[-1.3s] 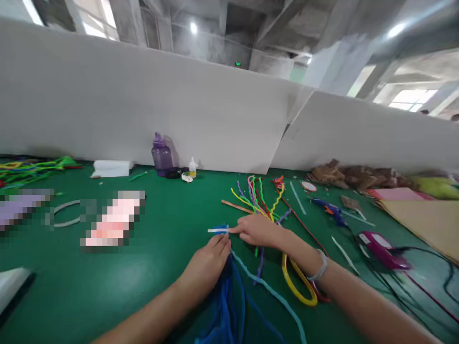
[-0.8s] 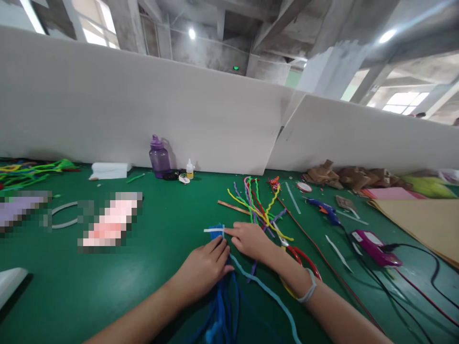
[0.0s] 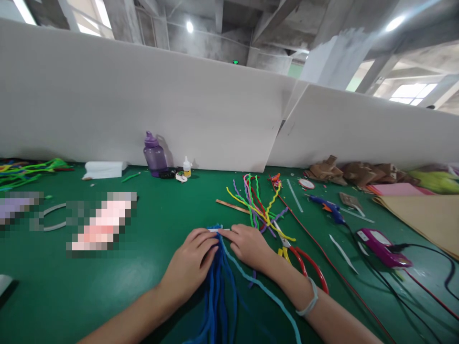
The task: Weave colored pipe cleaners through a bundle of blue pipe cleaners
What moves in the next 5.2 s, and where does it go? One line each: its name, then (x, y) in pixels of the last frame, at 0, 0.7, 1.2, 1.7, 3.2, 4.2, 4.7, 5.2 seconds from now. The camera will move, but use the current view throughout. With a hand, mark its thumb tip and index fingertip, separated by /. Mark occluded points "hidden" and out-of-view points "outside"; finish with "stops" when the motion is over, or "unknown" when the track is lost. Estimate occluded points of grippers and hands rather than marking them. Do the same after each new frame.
bundle of blue pipe cleaners: (217, 281) (218, 284) (218, 286) (217, 286) (216, 288) (219, 294) stops
left hand: (217, 248)/(222, 242) (216, 248)/(221, 243) (215, 250)/(223, 249) (216, 252)/(224, 255) (218, 255)/(224, 257) (231, 272)/(233, 269) (226, 270)/(226, 266) (224, 263)/(224, 252)
right hand: (232, 241)/(219, 231) (231, 245)/(220, 241) (233, 245)/(222, 248) (234, 249)/(224, 257) (237, 262)/(229, 272) (237, 251)/(230, 259) (229, 256)/(222, 253) (229, 255)/(222, 255)

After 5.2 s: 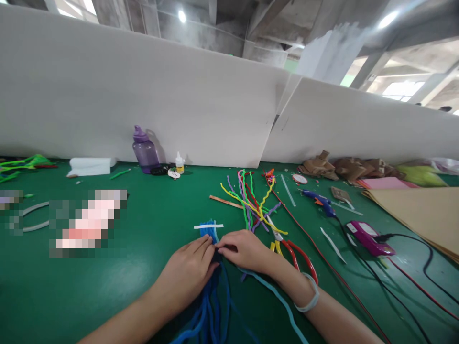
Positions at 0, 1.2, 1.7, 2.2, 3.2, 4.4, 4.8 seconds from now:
left hand: (216, 259)/(216, 248) (214, 264)/(215, 251) (211, 265)/(213, 254) (208, 265)/(211, 254) (209, 264)/(209, 256) (211, 262)/(211, 247) (205, 254)/(206, 252)
right hand: (221, 251)/(215, 250) (217, 253)/(208, 240) (217, 252)/(208, 237) (217, 252)/(208, 241) (217, 251)/(207, 244) (217, 252)/(206, 238) (218, 253)/(207, 238)

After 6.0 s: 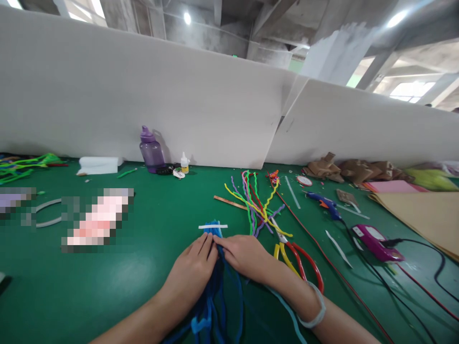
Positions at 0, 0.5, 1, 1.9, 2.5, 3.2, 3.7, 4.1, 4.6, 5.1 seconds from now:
left hand: (205, 257)/(216, 245) (213, 254)/(217, 248) (216, 253)/(216, 248) (215, 252)/(215, 247) (216, 253)/(216, 248) (216, 255)/(220, 242) (216, 255)/(222, 238) (216, 255)/(220, 241) (217, 255)/(218, 237) (216, 256)/(226, 245)
right hand: (224, 250)/(213, 239) (220, 240)/(213, 228) (220, 238)/(213, 225) (224, 237)/(222, 226) (227, 237)/(220, 227) (232, 239)/(222, 239) (232, 241)/(218, 236) (230, 242)/(217, 236) (228, 244)/(217, 234) (232, 241)/(220, 225)

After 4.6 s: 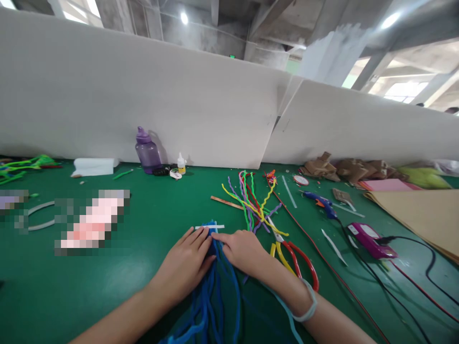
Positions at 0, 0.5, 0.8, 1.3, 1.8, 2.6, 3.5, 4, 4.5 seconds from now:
left hand: (213, 255)/(214, 238) (211, 257)/(221, 246) (210, 258)/(223, 250) (205, 259)/(228, 250) (207, 259)/(226, 252) (208, 259)/(227, 252) (206, 262)/(225, 251) (207, 262)/(222, 251) (207, 259)/(217, 249)
right hand: (224, 244)/(213, 235) (228, 242)/(216, 226) (227, 243)/(217, 233) (228, 241)/(215, 233) (228, 238)/(215, 233) (226, 240)/(216, 231) (225, 243)/(212, 231) stops

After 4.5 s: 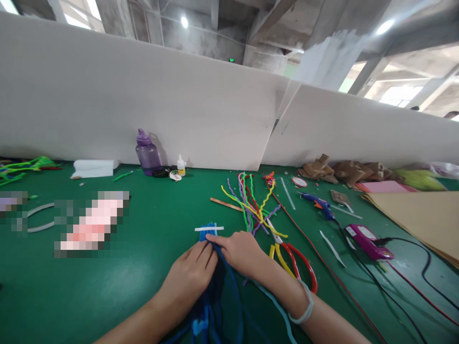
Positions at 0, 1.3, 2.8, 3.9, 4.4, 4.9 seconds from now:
right hand: (221, 246)/(209, 235) (227, 241)/(215, 226) (227, 243)/(215, 236) (225, 241)/(216, 228) stops

